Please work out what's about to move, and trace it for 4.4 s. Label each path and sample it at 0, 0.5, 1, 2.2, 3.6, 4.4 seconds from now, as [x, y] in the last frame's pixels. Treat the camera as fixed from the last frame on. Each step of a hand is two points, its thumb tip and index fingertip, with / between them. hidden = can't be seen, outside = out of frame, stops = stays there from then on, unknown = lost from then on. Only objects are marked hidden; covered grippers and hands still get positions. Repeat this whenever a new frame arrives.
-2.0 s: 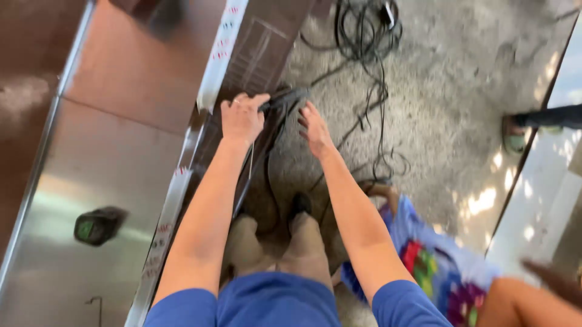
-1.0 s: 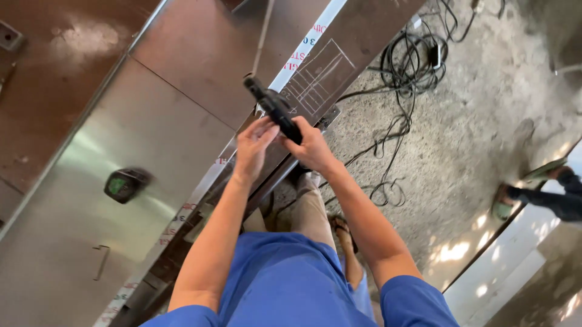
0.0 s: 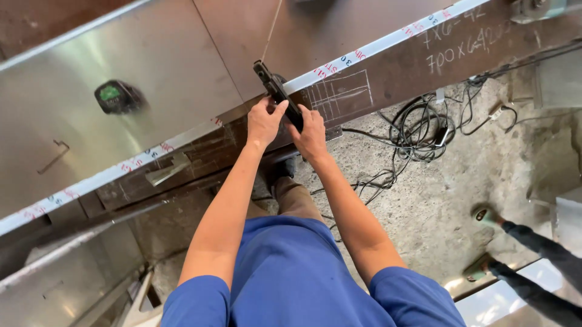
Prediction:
black welding electrode holder with rod: [277, 94] [292, 79] stops
left hand: [285, 104]/[279, 102] [298, 111]/[286, 119] [269, 110]/[272, 110] [250, 106]/[245, 95] [266, 90]/[260, 80] [266, 93]/[265, 80]
right hand: [290, 127]/[300, 106] [342, 149]/[339, 148] [397, 223]/[406, 205] [297, 125]/[294, 122] [277, 140]/[283, 134] [265, 148]/[281, 119]

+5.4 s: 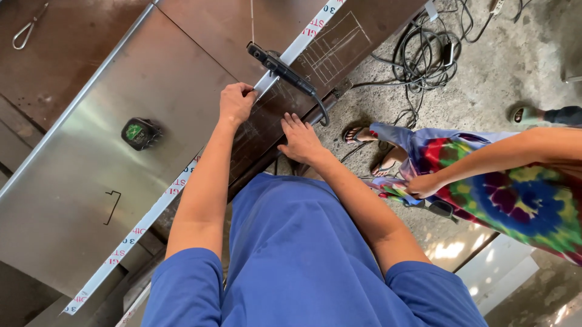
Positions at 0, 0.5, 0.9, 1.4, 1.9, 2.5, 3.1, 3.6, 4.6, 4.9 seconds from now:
left hand: [255, 92]/[252, 89] [256, 90]/[253, 87] [262, 93]/[253, 83] [259, 91]/[253, 81] [263, 91]/[256, 80] [259, 95]/[254, 78] [261, 93]/[256, 79] [256, 89]/[255, 80] [274, 86]/[266, 88] [352, 140]/[371, 111]
right hand: [280, 148]/[284, 118] [277, 144]/[282, 116] [273, 138]/[272, 125] [278, 139]/[274, 127] [268, 176]/[266, 160] [267, 170]/[265, 159] [265, 170]/[264, 155] [275, 156]/[282, 156] [279, 132]/[283, 131] [335, 133]/[336, 104]

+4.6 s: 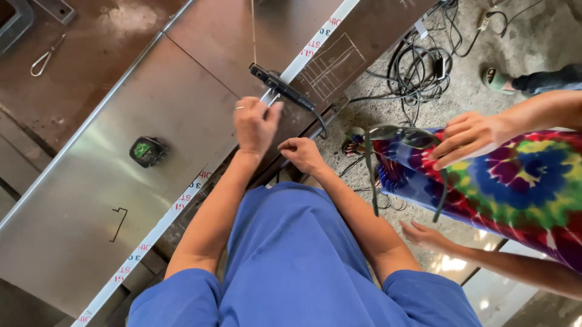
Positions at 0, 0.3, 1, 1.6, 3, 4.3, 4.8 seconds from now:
dark sunglasses: [401, 136] [401, 136] [268, 147] [254, 99] [254, 96] outside hidden
left hand: [277, 107]/[269, 109] [353, 159]/[371, 133] [241, 113]/[237, 119] [237, 102]/[240, 105] [241, 94]/[236, 105] outside/[234, 317] unknown
right hand: [281, 150]/[284, 149] [334, 151]/[336, 124] [306, 118]/[289, 121] [279, 94]/[277, 91] [279, 86]/[280, 88] [458, 291]/[525, 293] [507, 304]/[521, 309]

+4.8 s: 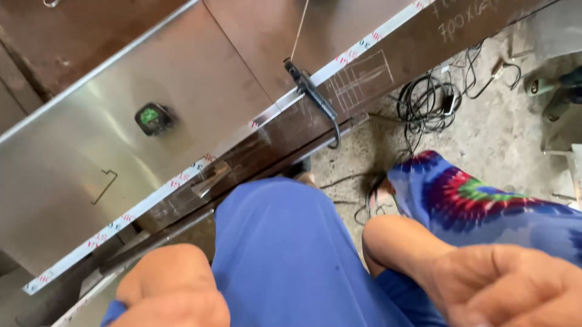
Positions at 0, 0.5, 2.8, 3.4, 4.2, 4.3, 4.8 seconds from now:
black welding electrode holder with rod: [309, 89] [309, 89] [315, 136] [310, 178] [320, 138] [335, 114] [318, 80]

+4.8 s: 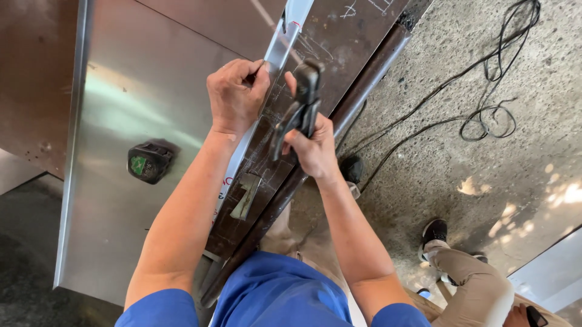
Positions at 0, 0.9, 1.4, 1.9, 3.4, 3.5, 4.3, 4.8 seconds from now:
black welding electrode holder with rod: [304, 107] [252, 128] [259, 130] [257, 121] [248, 114] [251, 110] [261, 132] [254, 114]
left hand: [265, 66]/[262, 68] [267, 63]/[260, 70] [272, 96]/[270, 61] [272, 92]/[269, 58] [275, 31]/[271, 58] [276, 32]/[273, 58] [246, 105]/[276, 21] [245, 92]/[281, 20]
right hand: [286, 130]/[284, 131] [257, 143]/[264, 144] [259, 145]/[266, 143] [260, 141]/[264, 135] [257, 136]/[260, 131] [257, 133]/[260, 131] [257, 147]/[262, 139] [257, 135]/[258, 124]

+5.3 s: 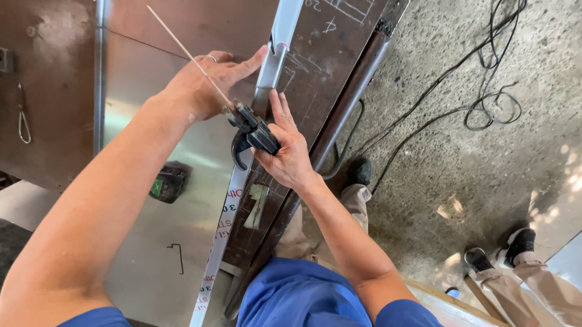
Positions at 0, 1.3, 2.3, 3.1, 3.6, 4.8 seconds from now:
black welding electrode holder with rod: [254, 131] [257, 128] [379, 42] [344, 22] [346, 39] [346, 39]
left hand: [239, 107]/[263, 48] [249, 107]/[268, 51] [260, 122]/[275, 47] [260, 123]/[272, 48] [257, 119]/[272, 46] [260, 124]/[276, 47]
right hand: [256, 149]/[256, 140] [256, 148]/[257, 139] [346, 62]/[378, 50] [339, 45]/[359, 43] [303, 95]/[320, 72] [264, 126]/[284, 97]

